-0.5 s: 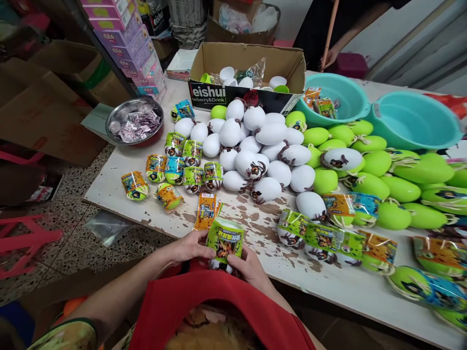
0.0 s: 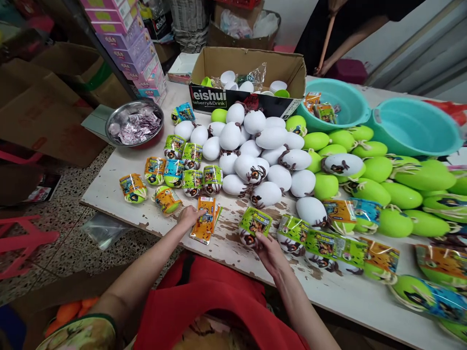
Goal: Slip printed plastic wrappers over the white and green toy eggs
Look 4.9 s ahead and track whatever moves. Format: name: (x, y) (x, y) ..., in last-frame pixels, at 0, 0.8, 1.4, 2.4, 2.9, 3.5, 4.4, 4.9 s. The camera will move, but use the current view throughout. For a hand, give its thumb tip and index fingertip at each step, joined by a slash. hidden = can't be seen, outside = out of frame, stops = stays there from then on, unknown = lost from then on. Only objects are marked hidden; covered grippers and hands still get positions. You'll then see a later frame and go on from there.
white toy egg with brown claw: (252, 231) (263, 235) stops
green printed wrapper: (255, 223) (271, 228) stops
green toy egg with cream claw: (372, 192) (372, 192) (372, 192) (318, 213) (283, 227) (277, 226) (304, 237) (339, 212)
orange printed wrapper: (204, 218) (230, 235) (299, 218) (338, 198) (309, 207) (295, 207) (321, 236) (355, 208)
left hand: (204, 209)/(198, 214) (221, 222)/(222, 224) (282, 208)/(284, 204) (313, 192)/(313, 188) (310, 201)/(303, 201) (298, 192)/(286, 187) (293, 238)/(284, 227) (204, 207)/(197, 212)
right hand: (254, 233)/(254, 230) (239, 236)/(236, 235) (297, 224)/(292, 223) unknown

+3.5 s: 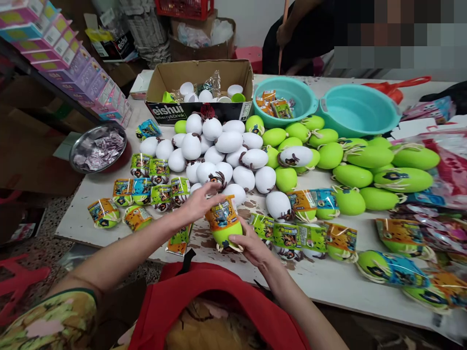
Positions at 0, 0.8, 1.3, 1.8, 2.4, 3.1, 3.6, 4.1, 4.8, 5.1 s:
green toy egg with cream claw: (227, 229) (244, 238) (283, 206) (315, 180) stops
orange printed wrapper: (222, 213) (244, 237) (285, 205) (322, 176) stops
white toy egg with brown claw: (234, 193) (234, 193) (234, 193) (234, 193) (234, 193) (232, 197) (226, 223) (220, 235) (209, 243) (210, 250)
green printed wrapper: (180, 237) (180, 237) (180, 237) (166, 229) (187, 226) (184, 205) (191, 212) (193, 217) (203, 224) (208, 235)
left hand: (223, 199)/(222, 194) (226, 242)/(230, 229) (170, 220)/(165, 227) (163, 224)/(163, 227) (184, 217)/(184, 225) (178, 202)/(180, 198) (189, 208)/(192, 206) (197, 214)/(205, 212) (195, 227)/(199, 211) (201, 255)/(210, 236)
right hand: (229, 237)/(226, 215) (262, 241)/(258, 227) unknown

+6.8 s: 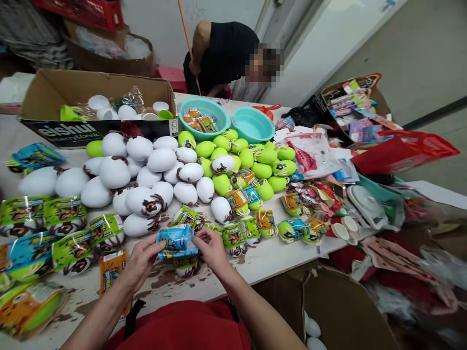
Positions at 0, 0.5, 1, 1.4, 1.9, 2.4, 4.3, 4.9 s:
green toy egg with cream claw: (277, 183) (277, 183) (273, 186) (219, 280) (190, 280) (186, 272) (271, 202) (271, 202)
blue printed wrapper: (177, 242) (211, 209) (203, 202) (194, 242) (177, 259) (182, 251) (273, 197) (273, 197)
orange printed wrapper: (113, 269) (113, 269) (113, 269) (113, 269) (113, 269) (113, 269) (95, 293) (153, 265)
left hand: (167, 242)/(173, 236) (210, 202)/(211, 202) (202, 195)/(202, 193) (197, 232)/(202, 231) (185, 251)/(193, 248) (165, 240)/(170, 225) (77, 293)/(81, 301) (133, 266)/(138, 267)
right hand: (193, 238)/(196, 240) (234, 210)/(236, 211) (269, 183)/(275, 183) (240, 275)/(222, 247) (196, 301)/(190, 244) (178, 294)/(180, 254) unknown

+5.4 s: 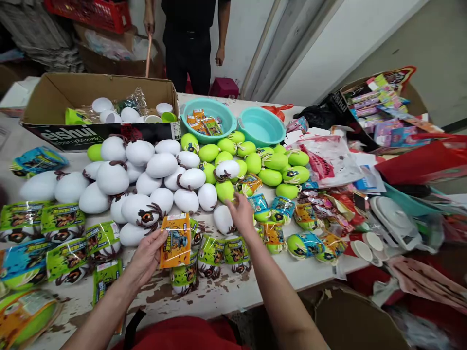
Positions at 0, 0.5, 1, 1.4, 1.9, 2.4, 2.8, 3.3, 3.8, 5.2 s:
green toy egg with cream claw: (225, 192) (237, 193) (187, 265) (172, 279) (170, 273) (169, 306) (171, 293) hidden hidden (268, 208)
orange printed wrapper: (176, 241) (159, 237) (148, 257) (140, 274) (156, 255) (162, 290) (165, 304) (233, 235) (267, 201) (267, 201)
green printed wrapper: (107, 279) (107, 279) (107, 279) (107, 279) (107, 279) (107, 279) (107, 279) (107, 279) (63, 328) (79, 242)
left hand: (171, 233)/(176, 226) (156, 232)/(161, 224) (146, 253)/(160, 243) (148, 261)/(156, 258) (137, 251)/(143, 229) (141, 323)/(156, 288) (143, 325)/(158, 293) (81, 294)/(75, 305) (71, 308)/(72, 314) (93, 221)/(92, 222)
right hand: (223, 202)/(229, 196) (234, 192)/(235, 185) (193, 253)/(171, 263) (169, 284)/(158, 277) (170, 275)/(155, 274) (160, 315)/(160, 281) (173, 315)/(170, 286) unknown

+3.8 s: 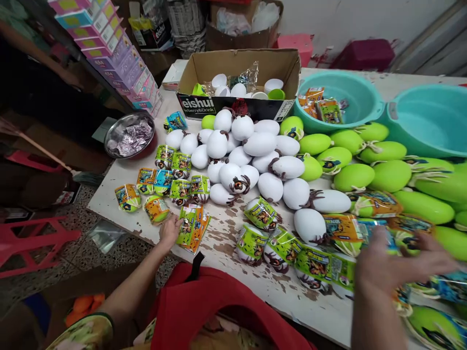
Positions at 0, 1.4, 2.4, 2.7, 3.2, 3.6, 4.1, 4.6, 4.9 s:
white toy egg with brown claw: (233, 179) (230, 177) (220, 239) (220, 264) (218, 262) (219, 258) (231, 225) (230, 225) (227, 225)
green printed wrapper: (186, 228) (209, 183) (214, 219) (219, 252) (218, 253) (219, 253) (232, 219) stops
orange printed wrapper: hidden (187, 222) (187, 222) (187, 222) (187, 222) (187, 222) (187, 222) (183, 225) (174, 226)
left hand: (181, 220)/(181, 224) (210, 171)/(208, 172) (206, 229)/(214, 216) (209, 275)/(220, 251) (208, 274)/(217, 262) (210, 270)/(222, 251) (224, 229)/(223, 223) (184, 217)/(184, 221) (175, 218)/(175, 222)

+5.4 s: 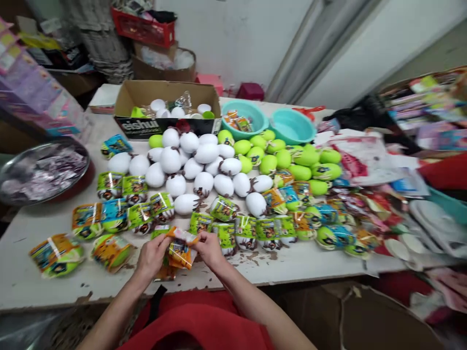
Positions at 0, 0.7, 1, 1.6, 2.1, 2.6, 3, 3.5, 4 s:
green toy egg with cream claw: (269, 164) (269, 164) (269, 164) (269, 164) (268, 166) (273, 218) (253, 222) (240, 239) (235, 252)
orange printed wrapper: (181, 248) (265, 206) (258, 195) (251, 183) (249, 183) (259, 193) (281, 201) (286, 214) (261, 219)
left hand: (173, 237)/(174, 243) (237, 207)/(238, 205) (234, 202)/(232, 198) (232, 193)/(229, 190) (229, 192)/(227, 192) (236, 199)/(234, 198) (247, 200)/(248, 201) (253, 216)/(254, 219) (238, 239)/(238, 227)
right hand: (189, 240)/(194, 245) (254, 216)/(253, 221) (295, 185)/(293, 187) (282, 160)/(286, 160) (268, 156)/(282, 156) (300, 207)/(281, 202) (270, 228)/(256, 218) (253, 248)/(239, 216) (251, 250)/(238, 230)

